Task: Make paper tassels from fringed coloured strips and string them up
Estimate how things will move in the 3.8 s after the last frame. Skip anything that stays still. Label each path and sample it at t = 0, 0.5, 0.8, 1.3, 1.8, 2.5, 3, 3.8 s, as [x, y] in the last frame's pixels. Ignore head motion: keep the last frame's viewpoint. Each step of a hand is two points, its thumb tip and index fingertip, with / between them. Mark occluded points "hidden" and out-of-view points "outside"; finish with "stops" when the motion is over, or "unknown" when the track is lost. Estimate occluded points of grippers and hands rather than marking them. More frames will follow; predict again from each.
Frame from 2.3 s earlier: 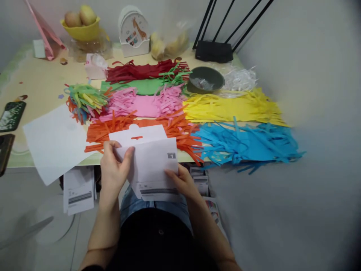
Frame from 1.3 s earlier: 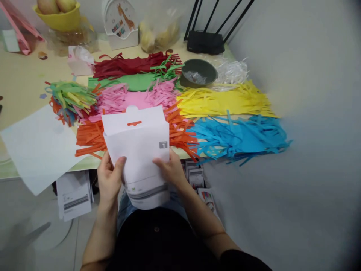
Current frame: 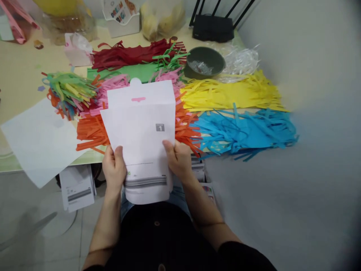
white printed cardboard packet: [143, 142] [130, 129] [132, 138] [141, 154] [143, 160] [142, 163] [143, 165] [147, 181]
left hand: [117, 144]/[118, 154] [114, 151]/[117, 161] [115, 160]/[119, 165] [117, 152]/[113, 139] [114, 150]/[108, 154] [114, 150]/[107, 148] [114, 152]/[111, 145] [139, 161]/[140, 156]
right hand: [164, 141]/[165, 153] [159, 150]/[162, 159] [161, 152]/[163, 143] [165, 138]/[171, 133] [169, 138]/[173, 138] [168, 143]/[171, 138] [168, 144]/[169, 137] [159, 157]/[146, 163]

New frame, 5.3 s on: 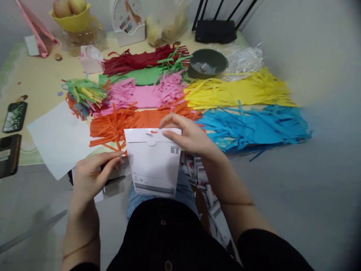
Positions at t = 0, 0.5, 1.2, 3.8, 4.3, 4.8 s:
white printed cardboard packet: [153, 163] [149, 169] [146, 176] [139, 162] [140, 162] [160, 141]
left hand: [118, 163]/[123, 157] [126, 148]/[126, 150] [114, 144]/[115, 155] unknown
right hand: [163, 134]/[161, 130] [156, 140]/[152, 135] [165, 141]/[167, 150] [160, 138]/[159, 130] [161, 138]/[157, 131] [172, 119]/[170, 119]

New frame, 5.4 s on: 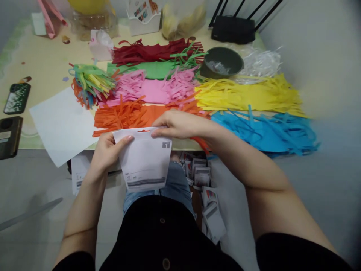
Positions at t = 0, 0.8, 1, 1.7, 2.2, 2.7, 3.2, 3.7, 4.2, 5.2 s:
white printed cardboard packet: [145, 158] [95, 181] [80, 186] [74, 160] [74, 160] [75, 160] [72, 154] [52, 167] [37, 174] [59, 135]
left hand: [133, 139]/[130, 141] [74, 180]/[85, 179] [55, 181]/[66, 183] [47, 139]/[59, 135] [46, 139]/[59, 135] [48, 138]/[59, 136] [29, 138]/[37, 133] outside/[2, 144] outside [84, 146]/[84, 139]
right hand: [154, 135]/[163, 138] [74, 147]/[90, 150] [64, 125]/[62, 126] [56, 114]/[47, 114] [50, 117]/[41, 119] [46, 114]/[38, 111] [14, 98]/[16, 78] [14, 143]/[2, 119] [44, 158]/[39, 127] unknown

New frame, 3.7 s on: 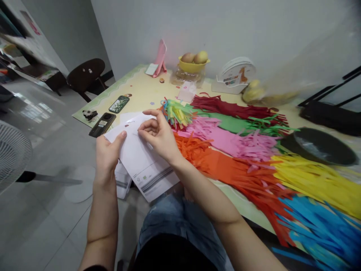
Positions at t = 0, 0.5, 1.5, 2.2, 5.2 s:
white printed cardboard packet: [144, 158] [136, 158] [137, 133] [142, 132] [171, 139]
multicoloured paper tassel bundle: [177, 114] [177, 114] hidden [190, 154] [194, 124]
left hand: [127, 131]/[123, 127] [108, 138]/[101, 133] [148, 150]/[149, 144] [152, 144]/[152, 142] unknown
right hand: [140, 132]/[143, 115] [151, 151]/[152, 127] unknown

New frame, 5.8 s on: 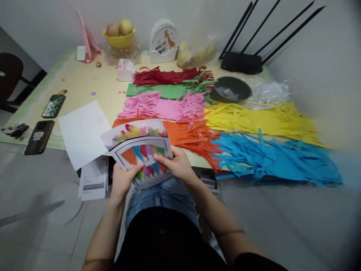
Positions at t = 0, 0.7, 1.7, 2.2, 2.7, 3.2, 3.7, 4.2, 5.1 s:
white printed cardboard packet: [141, 154] [151, 162] [157, 165] [155, 169] [154, 175] [155, 178] [155, 178] [155, 178] [156, 182]
multicoloured paper tassel bundle: [137, 134] [151, 145] [153, 140] [153, 146] [152, 150] hidden hidden hidden hidden
left hand: [143, 164]/[137, 157] [148, 175]/[143, 167] [141, 158]/[131, 144] [135, 154]/[131, 150] [134, 153]/[129, 147] [137, 158]/[139, 154] [142, 155]/[145, 149] [145, 157]/[149, 154] [143, 168]/[151, 164]
right hand: [152, 158]/[153, 154] [165, 147]/[163, 137] [171, 144]/[178, 134] [175, 145]/[175, 146] [170, 150]/[170, 139] [171, 155]/[164, 154] [170, 153]/[163, 151] [167, 156]/[159, 154] [173, 167]/[161, 164]

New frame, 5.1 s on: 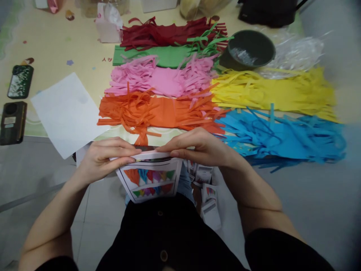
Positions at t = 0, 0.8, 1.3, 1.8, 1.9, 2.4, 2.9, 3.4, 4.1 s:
multicoloured paper tassel bundle: hidden hidden [141, 146] [144, 148] [144, 146] [148, 151] stops
left hand: [134, 160]/[143, 156] [133, 159]/[138, 148] [129, 148]/[136, 144] [130, 148]/[133, 136] [133, 148]/[133, 137] [136, 148]/[139, 143] [130, 149]/[127, 149] [123, 148]/[128, 144] [127, 145]/[131, 143]
right hand: [169, 157]/[155, 155] [155, 156]/[146, 151] [147, 158]/[143, 154] [159, 137]/[147, 139] [159, 137]/[146, 139] [159, 147]/[150, 148] [161, 146]/[151, 148] [162, 144]/[152, 146] [155, 146]/[146, 147]

